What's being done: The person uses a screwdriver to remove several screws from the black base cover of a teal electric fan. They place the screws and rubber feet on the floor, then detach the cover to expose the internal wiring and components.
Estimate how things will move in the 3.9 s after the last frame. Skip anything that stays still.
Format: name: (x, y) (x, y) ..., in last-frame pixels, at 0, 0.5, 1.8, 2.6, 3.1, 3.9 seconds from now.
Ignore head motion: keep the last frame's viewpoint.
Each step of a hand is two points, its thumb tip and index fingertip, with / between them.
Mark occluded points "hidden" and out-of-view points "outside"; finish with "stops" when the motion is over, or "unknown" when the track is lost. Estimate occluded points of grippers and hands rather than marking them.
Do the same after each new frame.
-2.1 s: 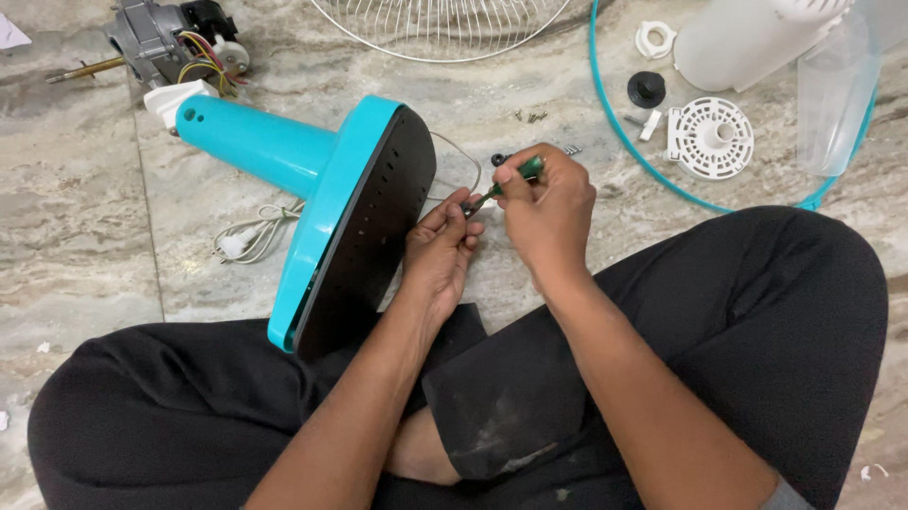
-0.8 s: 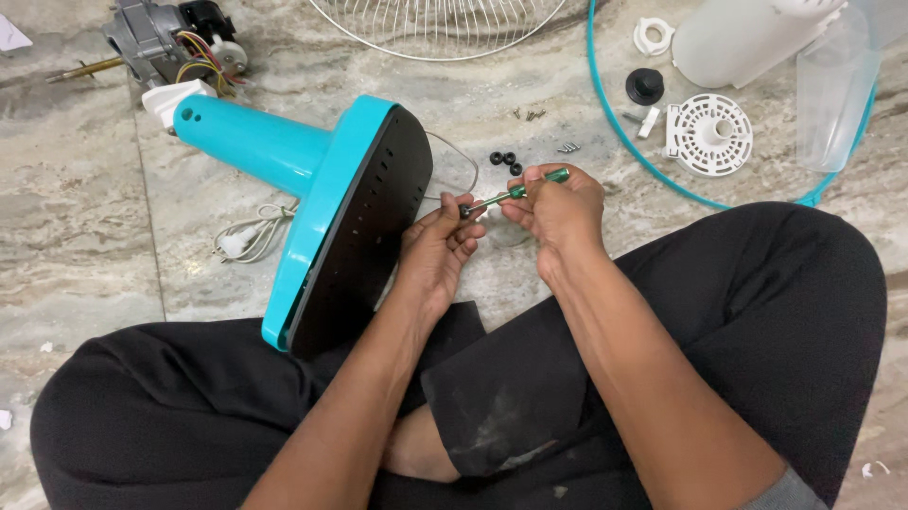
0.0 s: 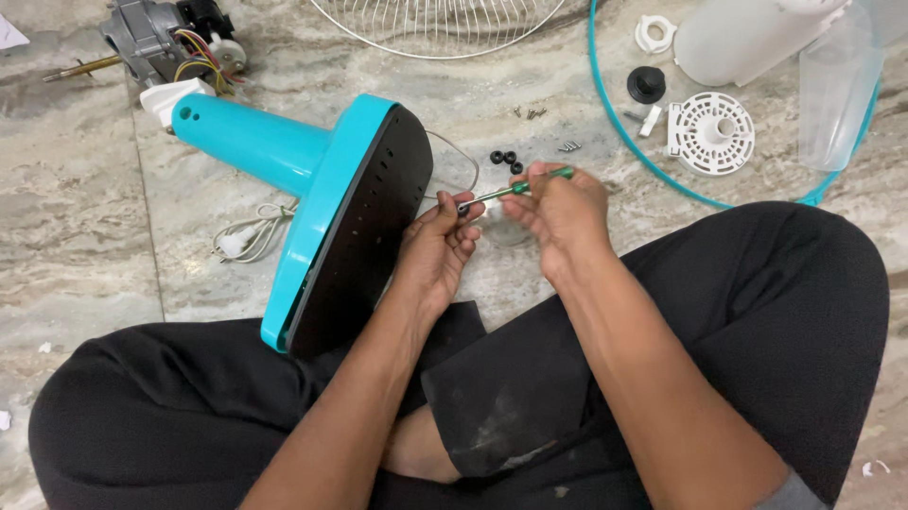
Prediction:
green screwdriver: (518, 187) (517, 171) (615, 117) (557, 138) (563, 130) (539, 144)
black rubber foot: (463, 208) (463, 205) (465, 210) (484, 198) (497, 190) hidden
left hand: (447, 196)/(473, 201) (446, 193)/(472, 195) (447, 189)/(471, 207) (514, 178)/(494, 189) (498, 197)/(486, 185) (499, 194)/(492, 196)
right hand: (532, 174)/(531, 171) (516, 153)/(513, 156) (585, 104)/(588, 109) (527, 148)/(536, 150) (532, 140)/(539, 143) (514, 158)/(518, 159)

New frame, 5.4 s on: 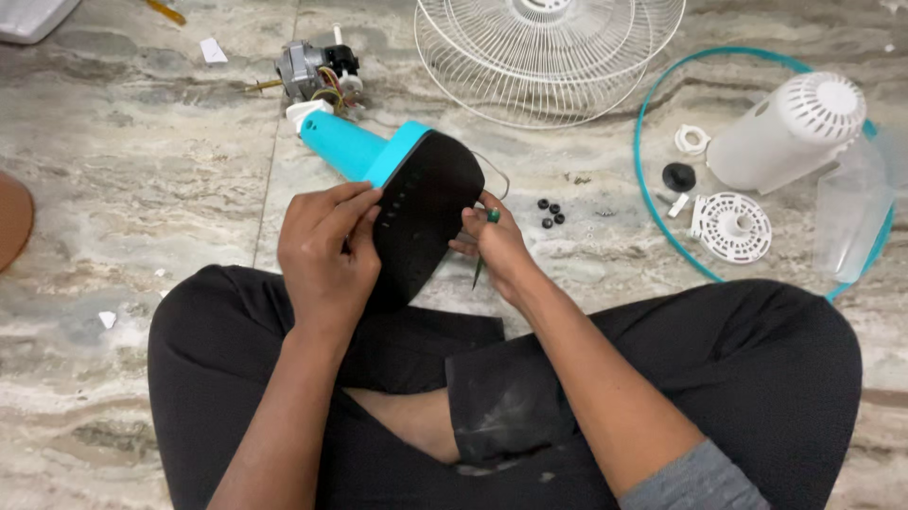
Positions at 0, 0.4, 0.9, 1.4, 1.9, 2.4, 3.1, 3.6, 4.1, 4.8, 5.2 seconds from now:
green screwdriver: (485, 241) (486, 220) (492, 220) (499, 221) (533, 230) (598, 205) (648, 201) (818, 216) (827, 210) (819, 189) (853, 121)
black base cover: (420, 220) (383, 199) (376, 197) (378, 200) (405, 204) (504, 246) (595, 214) (827, 122) outside outside outside
teal fan base: (377, 170) (322, 147) (314, 147) (319, 148) (352, 173) (376, 199) (385, 209) (412, 210) (425, 208) (372, 207) (372, 207)
left hand: (369, 207)/(376, 191) (303, 201)/(302, 185) (292, 194)/(278, 168) (296, 202)/(297, 183) (292, 196)/(294, 179) (301, 200)/(298, 180) (343, 199)/(335, 177) (390, 205)/(390, 148) (478, 182)/(475, 130) (621, 123)/(616, 109) (627, 70)/(628, 51)
right hand: (465, 208)/(470, 188) (457, 193)/(471, 147) (463, 188)/(465, 156) (473, 188)/(468, 175) (506, 186)/(506, 199) (559, 170)/(564, 196) (610, 232)/(598, 193) (764, 202)/(759, 162) (780, 188)/(784, 147) (767, 168)/(791, 138) (765, 123)/(890, 87)

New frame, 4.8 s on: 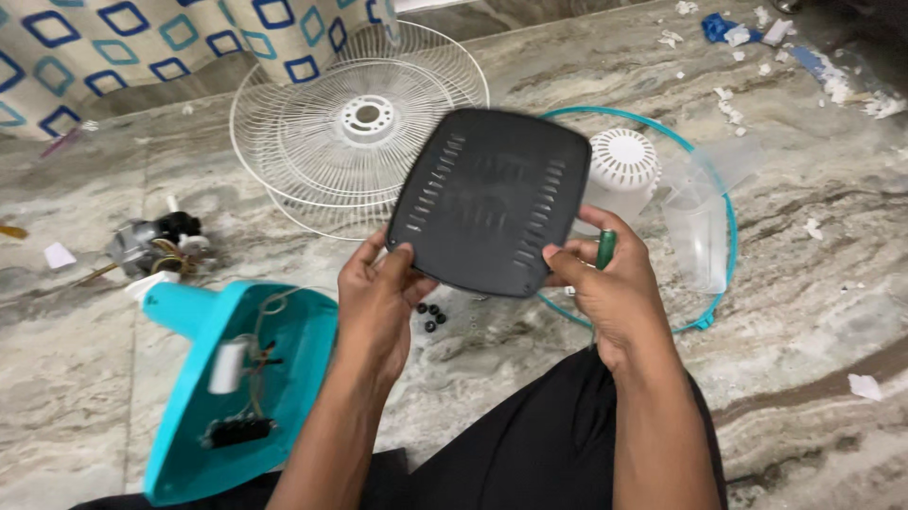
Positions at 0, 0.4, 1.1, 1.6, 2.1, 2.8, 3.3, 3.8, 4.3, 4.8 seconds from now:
green screwdriver: (603, 258) (634, 168) (636, 173) (526, 226) (508, 215) (429, 237) (367, 289) (349, 309) (319, 355) (329, 321)
black base cover: (490, 201) (468, 133) (512, 108) (533, 104) (482, 187) stops
teal fan base: (241, 380) (241, 380) (241, 380) (241, 380) (241, 380) (241, 380) (241, 380) (241, 380) (259, 353) (232, 363)
white motor housing: (619, 173) (593, 195) (607, 195) (613, 202) stops
left hand: (404, 242)/(407, 221) (421, 172)/(421, 152) (478, 153)/(465, 138) (494, 176)/(486, 147) (491, 186)/(501, 155) (374, 273)/(360, 230) (305, 321)/(284, 274) (178, 382)/(158, 342) (172, 369)/(148, 356) (79, 431)/(72, 399)
right hand: (549, 251)/(570, 210) (566, 184)/(652, 133) (613, 214)/(647, 143) (522, 232)/(509, 207) (514, 230)/(503, 214) (405, 245)/(421, 247) (355, 275)/(363, 283) (356, 323)/(348, 307) (291, 371)/(307, 362) (298, 358)/(317, 341)

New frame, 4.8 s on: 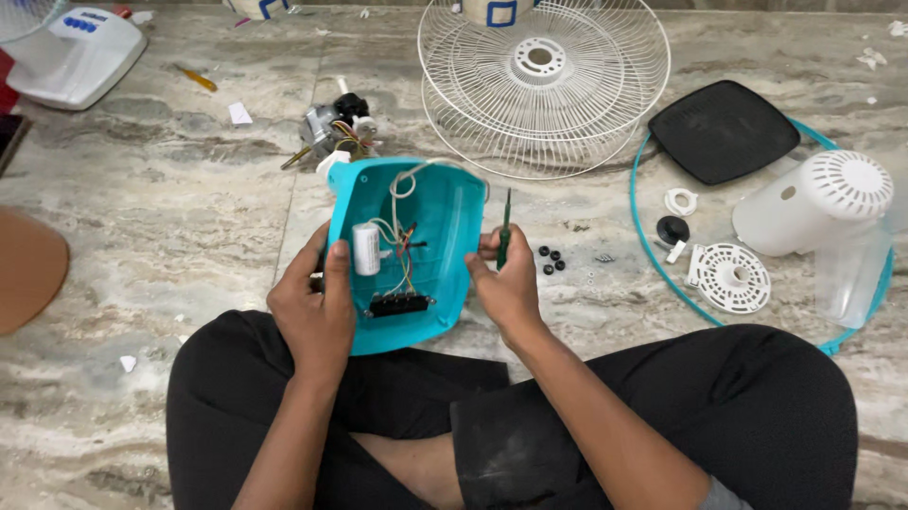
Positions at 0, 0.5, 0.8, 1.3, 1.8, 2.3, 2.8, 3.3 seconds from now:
green screwdriver: (504, 234) (501, 248) (491, 249) (490, 247) (483, 243) (478, 250) (452, 245) (431, 236)
teal fan base: (402, 252) (402, 256) (408, 255) (406, 252) (394, 248) (387, 255) (340, 255) (316, 256)
left hand: (343, 245)/(333, 224) (330, 258)/(330, 244) (345, 263)/(360, 236) (382, 281)/(358, 224) (368, 274)/(341, 222) (358, 275)/(330, 228) (297, 272)/(257, 221) (285, 276)/(234, 225)
right hand: (467, 259)/(490, 248) (468, 273)/(485, 262) (462, 270)/(480, 262) (464, 270)/(477, 259) (450, 265)/(472, 259) (443, 282)/(459, 263) (418, 282)/(434, 264) (396, 266)/(412, 255)

